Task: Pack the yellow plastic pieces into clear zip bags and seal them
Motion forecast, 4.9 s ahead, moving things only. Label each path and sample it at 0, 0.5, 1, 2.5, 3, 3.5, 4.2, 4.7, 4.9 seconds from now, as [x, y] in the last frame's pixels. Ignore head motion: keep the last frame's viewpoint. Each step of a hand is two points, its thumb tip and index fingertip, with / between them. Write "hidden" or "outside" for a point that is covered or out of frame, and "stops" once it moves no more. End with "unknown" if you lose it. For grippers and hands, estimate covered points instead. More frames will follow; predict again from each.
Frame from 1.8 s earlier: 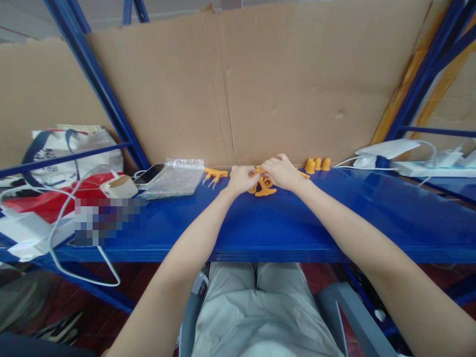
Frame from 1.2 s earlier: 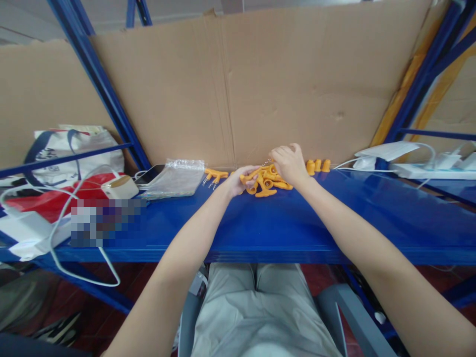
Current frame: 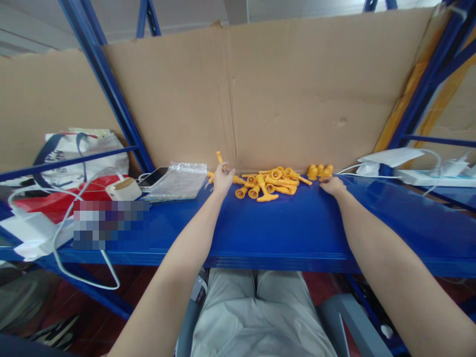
yellow T-handle corkscrew: [222, 162] [223, 166] [220, 173] [220, 177] [220, 177] [220, 177] [220, 177] [220, 177] hidden
yellow T-handle corkscrew: hidden hidden hidden [295, 162] [264, 168] [257, 171] [256, 175] [254, 173] [244, 169]
yellow bell-shaped corkscrew sleeve: hidden hidden hidden [306, 142] [277, 159] [269, 170] [271, 173] [273, 169] [295, 156]
left hand: [232, 170]/[229, 163] [230, 180]/[228, 172] [228, 184]/[225, 178] [251, 169]/[256, 157] [256, 172]/[264, 166] [255, 170]/[259, 172] [260, 173]/[258, 176] [259, 171]/[256, 174] [248, 166]/[246, 169]
right hand: [319, 182]/[318, 179] [315, 179]/[315, 178] [315, 180]/[315, 178] [295, 157]/[296, 155] [264, 161]/[266, 166] [265, 165]/[267, 171] [267, 176]/[266, 169] [272, 170]/[268, 168] [292, 158]/[289, 152]

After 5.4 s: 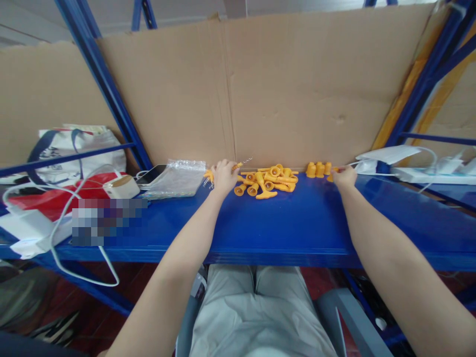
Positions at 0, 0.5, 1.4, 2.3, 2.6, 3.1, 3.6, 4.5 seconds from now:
yellow T-handle corkscrew: [237, 166] [228, 167] [219, 173] stops
yellow T-handle corkscrew: hidden hidden hidden [243, 181] [242, 159] [253, 155] [251, 160] [257, 172]
left hand: [237, 168]/[238, 167] [227, 169]/[231, 166] [228, 183]/[225, 175] [244, 182]/[249, 179] [237, 156]/[238, 156] [256, 159]/[254, 148] [258, 171]/[264, 165] [258, 174]/[259, 176]
right hand: [332, 174]/[333, 170] [327, 180]/[326, 179] [319, 179]/[324, 177] [292, 164]/[292, 168] [274, 166]/[274, 168] [261, 168]/[258, 166] [263, 172]/[261, 168] [267, 172]/[263, 172]

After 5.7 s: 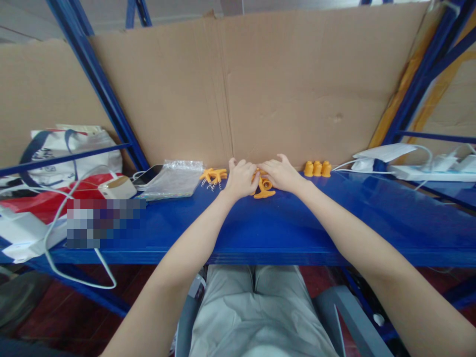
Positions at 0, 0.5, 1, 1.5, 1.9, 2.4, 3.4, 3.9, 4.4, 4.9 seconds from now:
yellow T-handle corkscrew: [255, 172] [253, 174] [253, 177] [253, 178] [249, 178] [236, 167] [214, 167] [224, 172] stops
yellow bell-shaped corkscrew sleeve: [264, 171] [264, 168] [266, 166] [268, 169] [279, 158] [313, 174] stops
left hand: [258, 173]/[257, 176] [258, 169]/[255, 177] [261, 168]/[260, 172] [261, 171]/[259, 174] [257, 169]/[253, 173] [238, 155]/[240, 163] [224, 182]/[224, 171] [226, 184]/[230, 176] stops
right hand: [264, 173]/[256, 169] [264, 167]/[256, 167] [267, 164]/[260, 165] [266, 172]/[260, 168] [280, 160]/[275, 159] [311, 175]/[313, 171] [309, 180]/[309, 181] [309, 178]/[310, 180] [309, 176]/[309, 167] [271, 176]/[270, 166]

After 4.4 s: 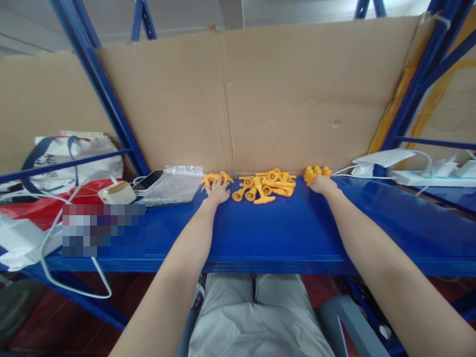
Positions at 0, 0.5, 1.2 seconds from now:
right hand: [309, 182]/[309, 172] [271, 181]/[270, 172] [271, 180]/[277, 175]

